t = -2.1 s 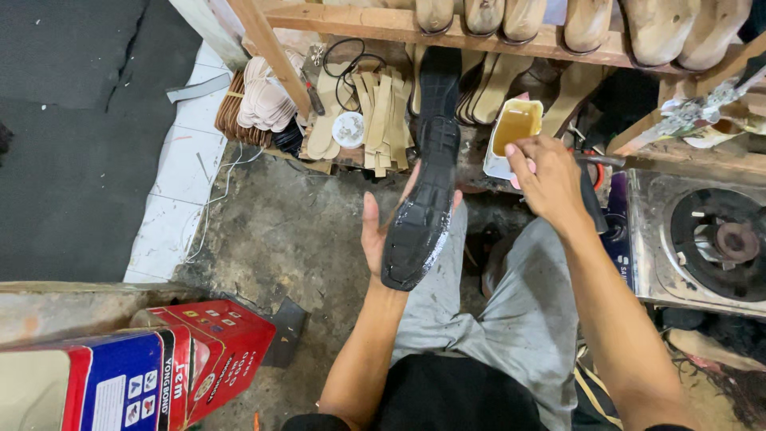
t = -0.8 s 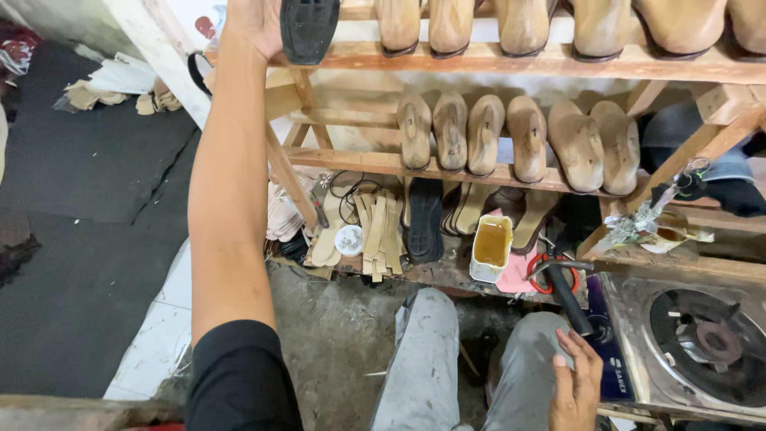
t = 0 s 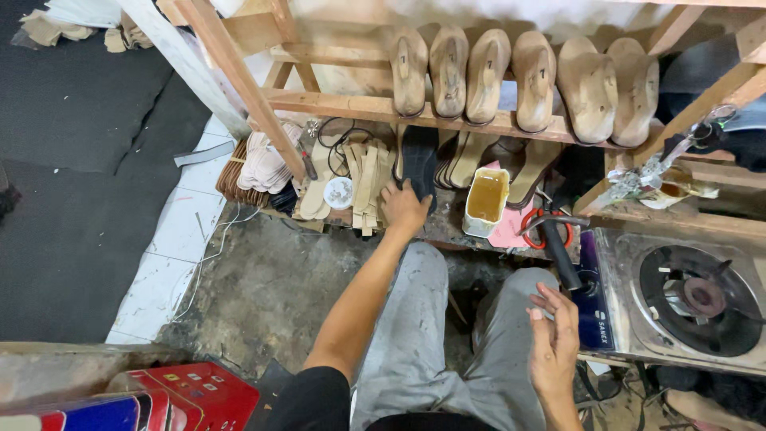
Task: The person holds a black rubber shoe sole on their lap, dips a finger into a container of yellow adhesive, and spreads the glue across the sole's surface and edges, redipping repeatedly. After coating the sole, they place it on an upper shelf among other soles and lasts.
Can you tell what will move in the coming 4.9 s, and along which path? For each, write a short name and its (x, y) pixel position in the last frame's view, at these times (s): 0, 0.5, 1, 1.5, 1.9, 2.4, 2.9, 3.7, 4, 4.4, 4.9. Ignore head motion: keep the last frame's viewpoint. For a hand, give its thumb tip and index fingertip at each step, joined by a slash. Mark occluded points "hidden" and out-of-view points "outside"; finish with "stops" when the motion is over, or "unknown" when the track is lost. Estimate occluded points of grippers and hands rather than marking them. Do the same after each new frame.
black rubber shoe sole: (418, 162) (392, 213) (365, 307) (399, 262) (424, 238) (422, 238) (388, 229) (404, 313) (402, 320) (410, 320) (401, 307)
left hand: (429, 192)/(409, 172) (381, 209)/(354, 193) (346, 284)/(364, 273) (363, 256)/(403, 229) (391, 231)/(428, 196) (390, 237)/(419, 197) (367, 246)/(373, 190) (374, 299)/(429, 243) (360, 313)/(421, 253) (374, 309)/(424, 282) (368, 288)/(406, 276)
right hand: (536, 312)/(540, 287) (513, 302)/(522, 275) (475, 232)/(488, 207) (488, 267)/(475, 250) (444, 347)/(447, 283) (451, 345)/(445, 284) (454, 376)/(438, 304) (481, 271)/(507, 217) (493, 280)/(477, 252) (486, 287)/(463, 261) (460, 303)/(432, 289)

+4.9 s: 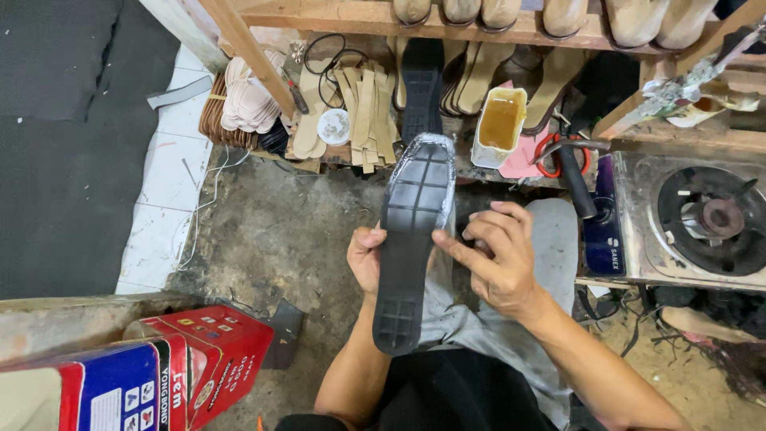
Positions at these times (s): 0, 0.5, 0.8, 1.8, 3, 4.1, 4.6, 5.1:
black rubber shoe sole: (413, 243) (398, 244) (413, 224) (437, 181) (430, 162) (394, 254) (388, 257) (403, 255)
left hand: (377, 226)/(416, 212) (373, 225)/(402, 203) (385, 222)/(417, 198) (400, 212)/(426, 153) (398, 195)/(416, 129) (349, 193)/(389, 158) (352, 212)/(403, 179) (355, 211)/(423, 177)
right hand: (475, 237)/(446, 223) (511, 162)/(499, 139) (499, 205)/(479, 179) (467, 244)/(444, 224) (467, 244)/(443, 222) (476, 217)/(497, 144) (486, 146)/(501, 130) (518, 226)/(469, 174)

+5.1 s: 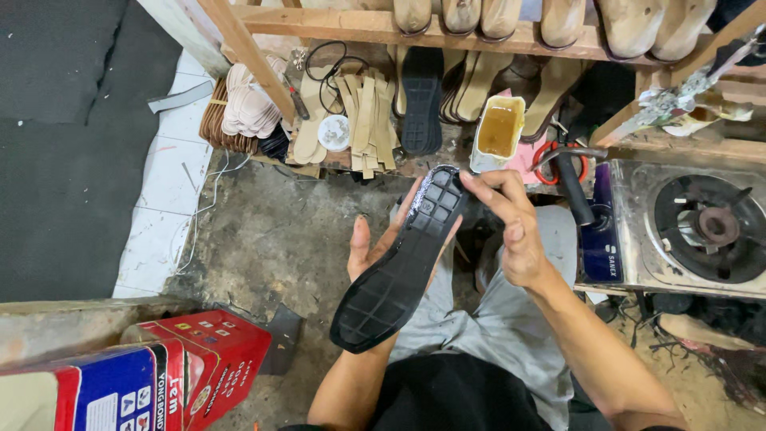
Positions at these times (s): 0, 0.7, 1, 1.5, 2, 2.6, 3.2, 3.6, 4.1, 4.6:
black rubber shoe sole: (402, 261) (403, 249) (394, 242) (402, 223) (426, 202) (418, 193) (419, 205) (444, 206) (448, 216) (420, 215)
left hand: (355, 217)/(422, 183) (361, 207)/(425, 177) (365, 201)/(415, 175) (365, 204)/(412, 178) (379, 187)/(435, 162) (367, 184)/(415, 149) (368, 190)/(424, 155) (390, 186)/(451, 154) (395, 195)/(455, 164) (372, 198)/(424, 167)
right hand: (516, 232)/(468, 181) (468, 295)/(440, 239) (464, 275)/(445, 234) (493, 155)/(502, 156) (500, 280)/(449, 235) (465, 322)/(425, 268) (487, 148)/(498, 146) (546, 161)/(500, 127) (517, 208)/(473, 164) (444, 305)/(418, 271)

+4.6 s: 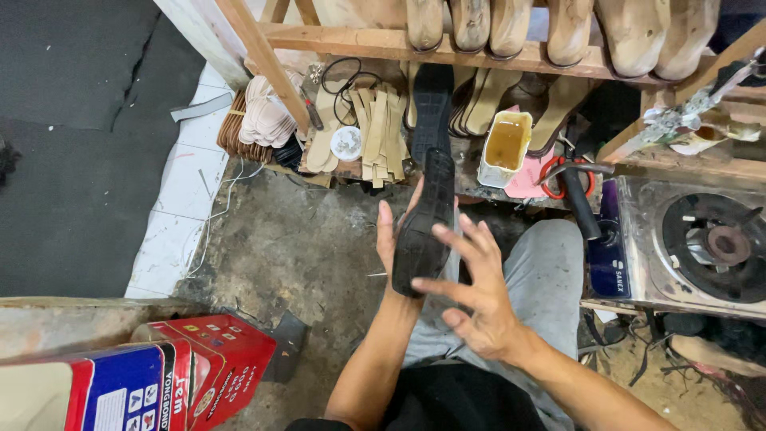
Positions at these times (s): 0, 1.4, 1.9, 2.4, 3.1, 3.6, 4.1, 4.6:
black rubber shoe sole: (426, 224) (522, 265) (514, 265) (514, 262) (413, 160) outside hidden hidden
right hand: (447, 311)/(422, 278) (600, 255)/(580, 220) (594, 251)/(572, 212) (591, 247)/(574, 211) (525, 173)/(560, 114) (528, 225)/(556, 194) (560, 234)/(600, 203) (509, 251)/(551, 219)

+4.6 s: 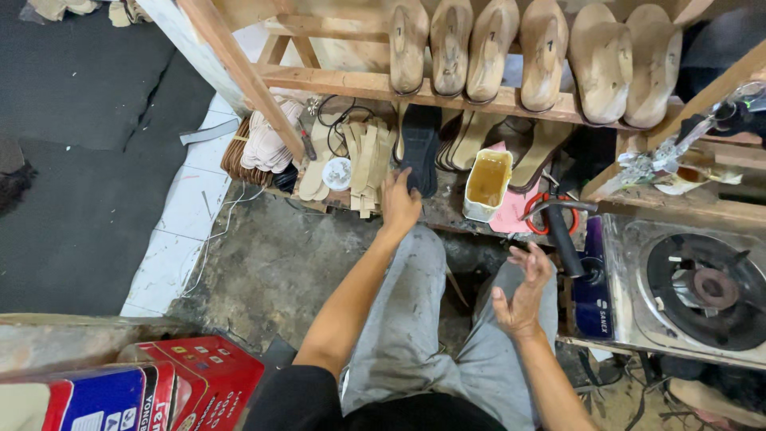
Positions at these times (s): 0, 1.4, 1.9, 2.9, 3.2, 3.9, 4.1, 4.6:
black rubber shoe sole: (418, 150) (366, 264) (414, 226) (379, 225) (344, 214) (399, 305) stops
left hand: (416, 185)/(408, 160) (341, 246)/(376, 225) (382, 213)/(430, 184) (351, 225)/(374, 173) (357, 249)/(327, 181) (374, 300)/(436, 250) (366, 300)/(427, 247) (367, 303)/(417, 253)
right hand: (493, 286)/(533, 257) (485, 203)/(496, 192) (444, 342)/(442, 268) (430, 363)/(430, 293) (453, 360)/(437, 293) (492, 254)/(515, 204) (498, 261)/(478, 234) (495, 278)/(463, 254)

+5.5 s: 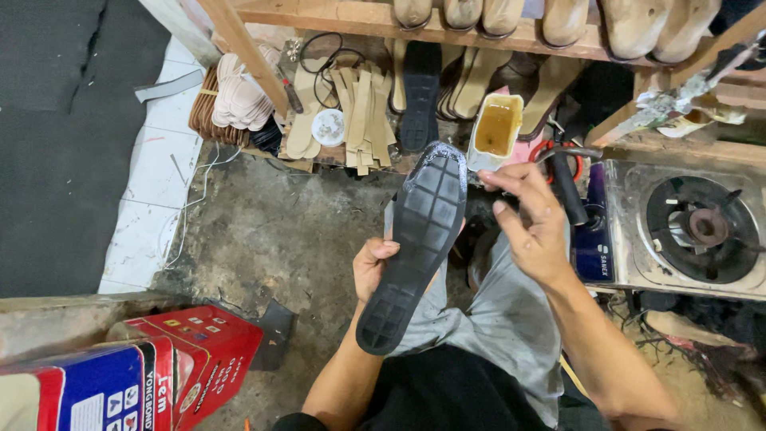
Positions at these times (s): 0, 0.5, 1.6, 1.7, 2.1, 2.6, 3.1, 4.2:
black rubber shoe sole: (414, 247) (422, 243) (412, 211) (412, 202) (446, 183) (431, 167) (348, 161) (400, 257)
left hand: (387, 246)/(427, 211) (393, 245)/(428, 212) (382, 221)/(406, 173) (382, 222)/(403, 169) (405, 220)/(431, 156) (401, 209)/(412, 134) (399, 229)/(319, 156) (348, 213)/(414, 179)
right hand: (501, 205)/(488, 181) (484, 255)/(462, 236) (511, 165)/(495, 139) (517, 161)/(503, 146) (475, 243)/(462, 206) (474, 269)/(452, 246) (463, 279)/(450, 252) (526, 172)/(492, 166)

